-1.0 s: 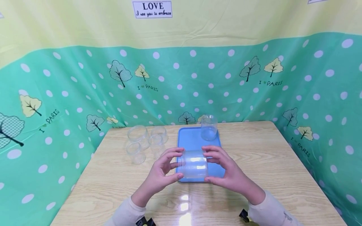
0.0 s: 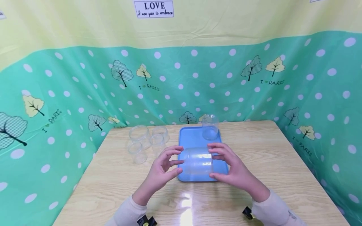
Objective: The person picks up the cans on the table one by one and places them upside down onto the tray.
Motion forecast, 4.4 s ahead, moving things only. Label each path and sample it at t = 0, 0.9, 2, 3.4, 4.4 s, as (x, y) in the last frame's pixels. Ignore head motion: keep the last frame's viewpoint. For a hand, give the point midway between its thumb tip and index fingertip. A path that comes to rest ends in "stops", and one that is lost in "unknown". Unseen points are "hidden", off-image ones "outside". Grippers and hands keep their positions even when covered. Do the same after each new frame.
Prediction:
short wide clear plastic can: (197, 161) (204, 139) (189, 122) (188, 128) (189, 131)
left hand: (179, 163) (184, 166) (188, 178) (188, 187) (188, 188)
right hand: (208, 165) (210, 140) (187, 120) (183, 126) (183, 129)

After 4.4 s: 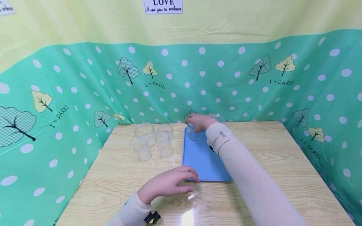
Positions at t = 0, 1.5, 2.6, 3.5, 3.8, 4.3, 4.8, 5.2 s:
right hand: (189, 128) (189, 126) (192, 122) (201, 129) (206, 139) (214, 148) (212, 158) (213, 160)

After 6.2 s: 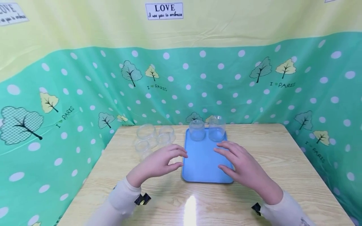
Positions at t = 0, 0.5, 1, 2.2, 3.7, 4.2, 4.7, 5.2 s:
tall narrow clear plastic can: (166, 143) (166, 143) (166, 143) (167, 147) (168, 139) (168, 138) (166, 134) (173, 134)
left hand: (182, 163) (177, 146) (174, 138) (165, 143) (162, 135) (162, 135) (156, 132) (159, 131)
right hand: (215, 160) (217, 160) (217, 160) (219, 164) (222, 163) (223, 162) (224, 160) (225, 159)

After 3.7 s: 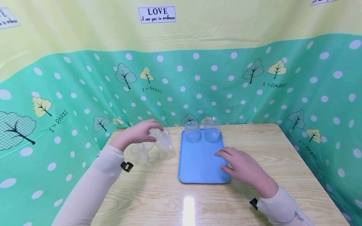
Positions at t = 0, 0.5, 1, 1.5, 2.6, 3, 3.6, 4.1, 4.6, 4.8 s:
tall narrow clear plastic can: (162, 141) (163, 139) (160, 136) (167, 136) (179, 140) (183, 144) (189, 147) (195, 151) (198, 152) (198, 153)
left hand: (157, 137) (157, 136) (151, 134) (154, 133) (162, 143) (165, 146) (172, 149) (177, 153) (179, 154) (180, 155)
right hand: (217, 163) (218, 162) (219, 160) (220, 159) (220, 154) (220, 152) (219, 151) (216, 155) stops

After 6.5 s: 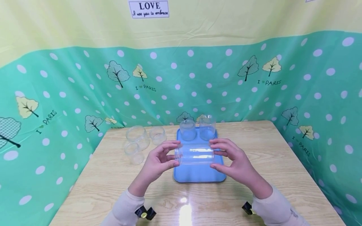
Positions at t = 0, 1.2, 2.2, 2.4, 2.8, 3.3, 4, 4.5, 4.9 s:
tall narrow clear plastic can: (195, 154) (199, 150) (201, 148) (203, 146) (203, 141) (205, 136) stops
left hand: (176, 156) (170, 155) (174, 158) (175, 159) (178, 165) stops
right hand: (210, 159) (213, 154) (215, 150) (216, 148) (215, 141) (212, 135) (206, 130) (203, 130) (202, 130)

